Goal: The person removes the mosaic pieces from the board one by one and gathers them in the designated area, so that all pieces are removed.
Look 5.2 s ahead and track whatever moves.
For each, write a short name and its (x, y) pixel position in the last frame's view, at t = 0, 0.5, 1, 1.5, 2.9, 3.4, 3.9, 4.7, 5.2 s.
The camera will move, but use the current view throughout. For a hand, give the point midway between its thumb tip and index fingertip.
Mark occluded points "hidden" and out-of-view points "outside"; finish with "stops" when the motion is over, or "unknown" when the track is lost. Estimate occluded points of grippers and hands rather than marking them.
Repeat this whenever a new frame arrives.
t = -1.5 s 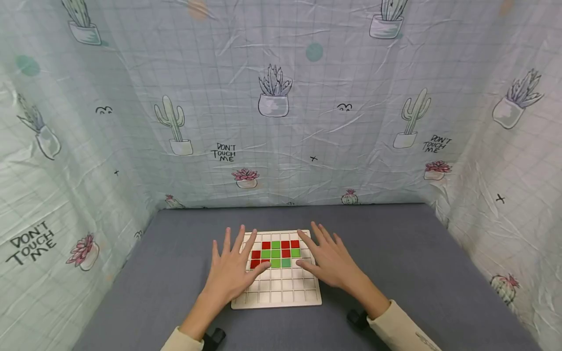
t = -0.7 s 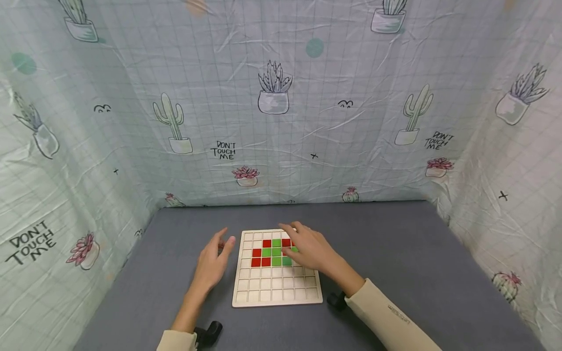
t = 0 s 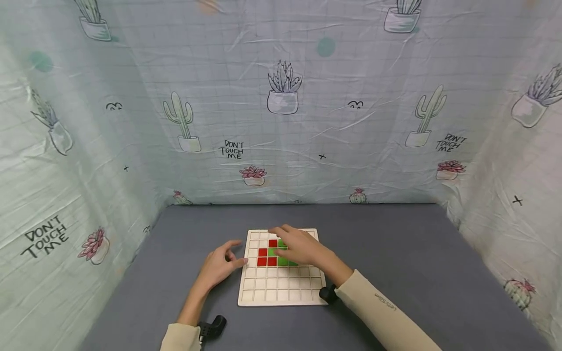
red square mosaic tile: (263, 253) (263, 253) (263, 253) (263, 253) (260, 254) (261, 254) (273, 245) (313, 237) (327, 236)
left hand: (242, 251) (243, 260) (241, 264) stops
right hand: (269, 242) (262, 240) (258, 245) (257, 249) (258, 255) (259, 250) (272, 242) (311, 233) (326, 232)

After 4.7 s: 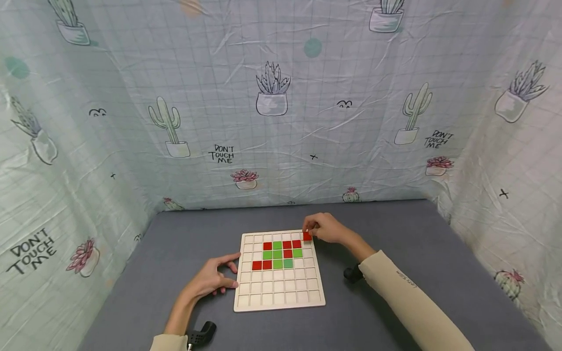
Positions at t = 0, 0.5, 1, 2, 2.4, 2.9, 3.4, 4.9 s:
red square mosaic tile: (307, 237) (322, 235) (328, 234) stops
right hand: (305, 233) (320, 231) (328, 231) (328, 234) (328, 234) (328, 234) (328, 231) (254, 258)

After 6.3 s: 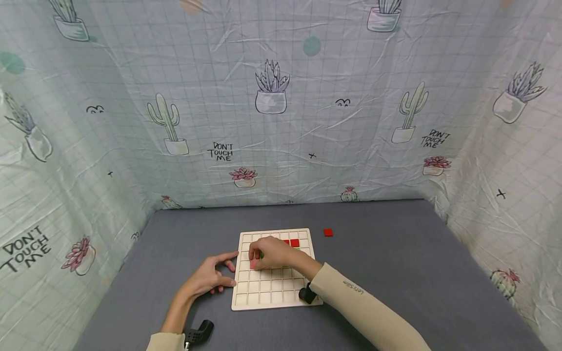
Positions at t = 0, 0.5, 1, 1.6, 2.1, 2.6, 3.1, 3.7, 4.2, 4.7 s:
red square mosaic tile: (254, 264) (255, 264) (255, 263) (272, 249) (292, 240) (305, 234) (316, 232) (327, 229) (336, 229) (341, 230)
right hand: (250, 266) (253, 261) (252, 259) (269, 246) (288, 236) (304, 232) (314, 228) (327, 226) (335, 226) (339, 226)

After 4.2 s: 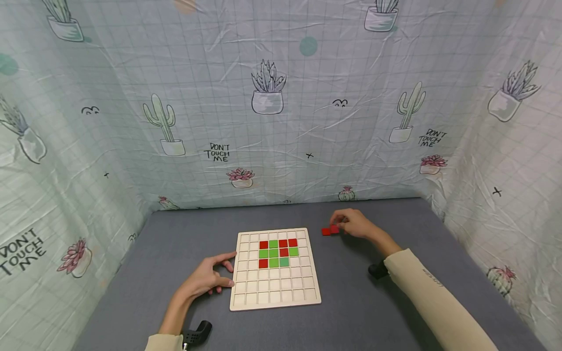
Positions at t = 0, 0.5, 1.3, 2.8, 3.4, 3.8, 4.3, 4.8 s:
right hand: (333, 226) (337, 226) (338, 231) (339, 231) (320, 226) (298, 229) (275, 234) (265, 238)

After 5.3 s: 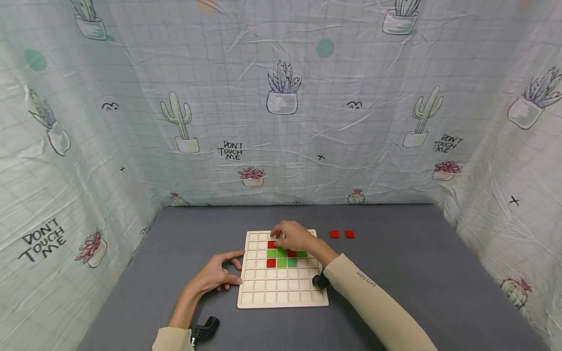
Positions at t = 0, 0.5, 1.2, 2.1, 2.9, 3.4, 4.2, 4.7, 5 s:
red square mosaic tile: (271, 245) (271, 245) (271, 245) (272, 242) (294, 235) (309, 231) (337, 226) (357, 228) (365, 231)
right hand: (270, 242) (269, 246) (268, 245) (270, 240) (292, 233) (307, 229) (336, 224) (357, 226) (365, 228)

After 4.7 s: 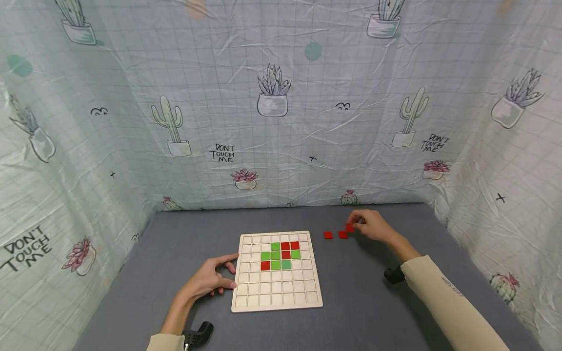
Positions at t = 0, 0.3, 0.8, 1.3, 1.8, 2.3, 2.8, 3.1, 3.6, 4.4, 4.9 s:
right hand: (350, 226) (358, 228) (360, 231) (358, 235) (357, 235) (357, 235) (357, 235) (356, 234) (340, 226) (299, 230) (281, 238)

